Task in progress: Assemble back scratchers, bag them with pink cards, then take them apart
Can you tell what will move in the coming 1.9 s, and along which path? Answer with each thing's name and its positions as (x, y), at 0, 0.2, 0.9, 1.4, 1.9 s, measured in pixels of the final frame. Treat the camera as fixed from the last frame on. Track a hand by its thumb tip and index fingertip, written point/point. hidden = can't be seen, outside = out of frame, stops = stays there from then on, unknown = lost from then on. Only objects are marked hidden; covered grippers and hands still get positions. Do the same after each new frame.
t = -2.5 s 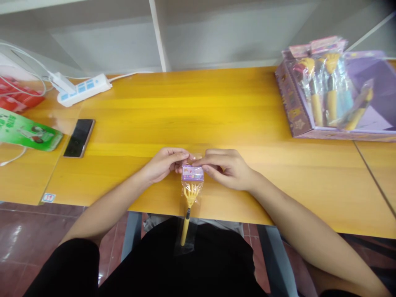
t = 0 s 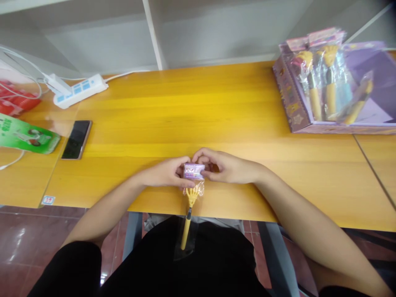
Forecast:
bagged yellow back scratcher: (189, 208) (192, 203) (200, 113) (342, 98) outside
left hand: (197, 186)/(196, 173) (197, 183)/(196, 164) (174, 137)/(169, 134) (174, 144)/(174, 140) (177, 147)/(176, 142)
right hand: (200, 175)/(194, 167) (200, 168)/(194, 159) (216, 130)/(217, 114) (349, 85)/(379, 80) (378, 78)/(392, 67)

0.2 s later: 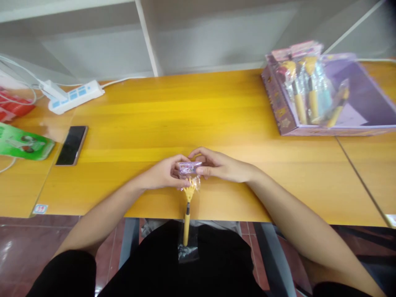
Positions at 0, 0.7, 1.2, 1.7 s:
bagged yellow back scratcher: (188, 206) (194, 118) (321, 104) (387, 60)
left hand: (192, 186)/(192, 168) (170, 142)/(165, 139) (170, 149)/(169, 145) (172, 151)/(172, 146)
right hand: (195, 172)/(189, 163) (210, 135)/(210, 120) (326, 93)/(351, 89) (349, 88)/(360, 78)

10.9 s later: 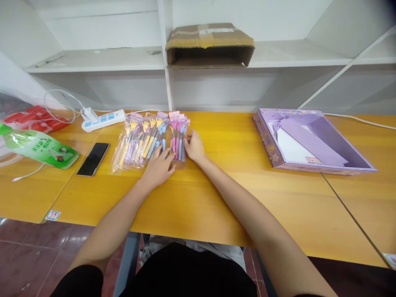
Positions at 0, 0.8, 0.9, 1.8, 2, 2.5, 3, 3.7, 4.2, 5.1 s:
purple back scratcher: hidden (202, 158) (202, 170) (201, 183) (191, 183) (184, 190) (182, 189) (207, 178) (207, 169) (205, 160)
purple handle grip: hidden (202, 171) (201, 185) (194, 207) (178, 206) (167, 211) (162, 207) (191, 191) (193, 182) (192, 174)
clear plastic bag: hidden (202, 162) (201, 174) (200, 192) (190, 193) (181, 198) (177, 195) (207, 179) (236, 135) (255, 135)
pink label card: hidden (200, 129) (201, 138) (210, 148) (205, 154) (204, 162) (219, 159) (200, 200) stops
blue back scratcher: hidden (199, 153) (199, 163) (187, 147) stops
blue handle grip: hidden (198, 168) (197, 180) (183, 159) stops
clear plastic bag: hidden (198, 159) (198, 172) (187, 151) stops
pink and purple label card: hidden (202, 132) (204, 142) (193, 129) stops
left hand: (173, 163)/(176, 152) (184, 164)/(185, 150) (188, 168)/(192, 154) (201, 173)/(199, 159) (198, 176)/(198, 160) (198, 185)/(202, 164) (198, 188)/(202, 176) (205, 197)/(204, 191) (204, 185)/(200, 190) (197, 174)/(193, 178)
right hand: (185, 139)/(187, 129) (200, 157)/(204, 156) (201, 166)/(205, 165) (205, 187)/(211, 184) (198, 187)/(206, 186) (211, 171)/(205, 160) (222, 156)/(224, 162) (230, 153)/(225, 163) (240, 129)/(241, 133) (227, 152)/(228, 149)

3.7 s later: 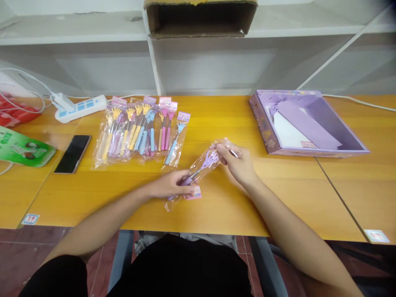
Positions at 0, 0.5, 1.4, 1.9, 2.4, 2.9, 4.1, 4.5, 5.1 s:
purple back scratcher: (199, 171) (198, 161) (196, 151) (220, 173) (223, 171) (219, 173) (261, 130) (228, 130) (230, 129)
purple handle grip: (182, 186) (184, 176) (183, 167) (190, 177) (192, 174) (192, 169) (194, 141) (196, 138) (200, 135)
clear plastic bag: (199, 172) (231, 120) (255, 120) stops
blue back scratcher: (176, 138) (176, 138) (176, 138) (176, 138) (176, 138) (176, 138) (176, 138) (176, 138) (175, 147)
blue handle grip: (171, 153) (171, 153) (171, 153) (171, 153) (171, 153) (171, 153) (171, 153) (171, 153) (172, 163)
clear plastic bag: (175, 144) (175, 144) (175, 144) (175, 144) (175, 144) (175, 144) (175, 144) (175, 144) (176, 154)
left hand: (198, 191)/(196, 184) (195, 179)/(193, 183) (188, 166)/(185, 171) (192, 180)/(187, 183) (189, 177)/(184, 179) (190, 170)/(189, 172) (185, 152)/(195, 138) (198, 137)/(200, 131) (181, 134)/(178, 117)
right hand: (224, 142)/(219, 153) (235, 114)/(237, 119) (221, 141)/(222, 137) (196, 171)/(198, 185) (201, 168)/(217, 177) (197, 164)/(208, 180) (250, 125)/(248, 135) (225, 129)/(227, 128) (216, 138)/(215, 139)

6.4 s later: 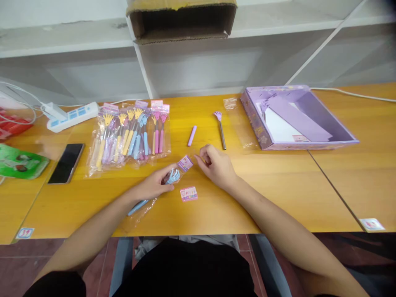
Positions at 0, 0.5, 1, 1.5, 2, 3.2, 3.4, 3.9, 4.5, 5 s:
blue back scratcher: (161, 186) (159, 189) (165, 179) (190, 165) (176, 165) (193, 188) (198, 188) hidden (221, 126) (219, 126)
blue handle grip: (138, 207) (137, 207) (145, 202) (175, 177) (166, 175) (172, 183) (171, 180) (141, 158) (180, 135) (189, 140)
clear plastic bag: (155, 196) (154, 196) (167, 179) (214, 141) (240, 112) (243, 120) stops
pink and purple label card: (185, 163) (192, 163) (189, 198) stops
left hand: (177, 187)/(183, 163) (173, 190)/(185, 173) (177, 183)/(168, 166) (182, 181)/(178, 182) (177, 177)/(172, 182) (167, 175)/(167, 182) (163, 174)/(165, 181) (143, 165)/(144, 161) (180, 141)/(178, 133) (164, 130)/(155, 123)
right hand: (197, 157)/(198, 157) (198, 155)/(198, 159) (186, 178)/(183, 167) (230, 129)/(228, 137) (242, 93)/(246, 100) (176, 177)/(193, 189) (177, 177)/(197, 189) (235, 143)/(245, 158) (219, 124)/(222, 127) (218, 124)/(222, 127)

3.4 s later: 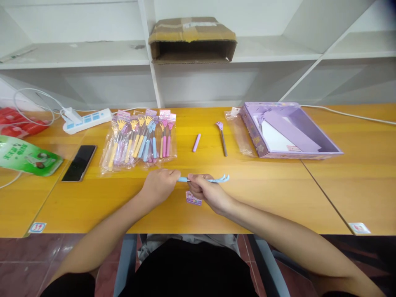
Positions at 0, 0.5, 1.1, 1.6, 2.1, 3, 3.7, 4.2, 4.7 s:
blue back scratcher: (210, 181) (273, 145) (227, 134) stops
blue handle grip: (181, 180) (156, 159) (188, 141) (197, 146) stops
pink back scratcher: (165, 136) (165, 136) (165, 136) (164, 138) (162, 142) (165, 186) (167, 187) (164, 184) (196, 173)
clear plastic bag: (165, 140) (165, 140) (165, 140) (164, 141) (162, 144) (162, 195) (162, 195) (161, 193) (205, 167)
pink label card: (165, 113) (165, 113) (165, 113) (164, 114) (157, 112) (188, 160) (196, 166) (196, 194) (196, 194)
left hand: (171, 176)/(173, 182) (154, 166)/(154, 163) (186, 146)/(185, 140) (171, 136)/(164, 130) (161, 133)/(158, 120) (185, 181)/(185, 162) (183, 190)/(191, 176) (182, 184)/(179, 181) (186, 193)/(182, 194)
right hand: (187, 176)/(204, 188) (238, 148)/(247, 162) (222, 133)/(225, 136) (221, 133)/(224, 136) (215, 135)/(216, 140) (192, 176)/(179, 166) (201, 160)/(202, 164) (197, 187)/(195, 181) unknown

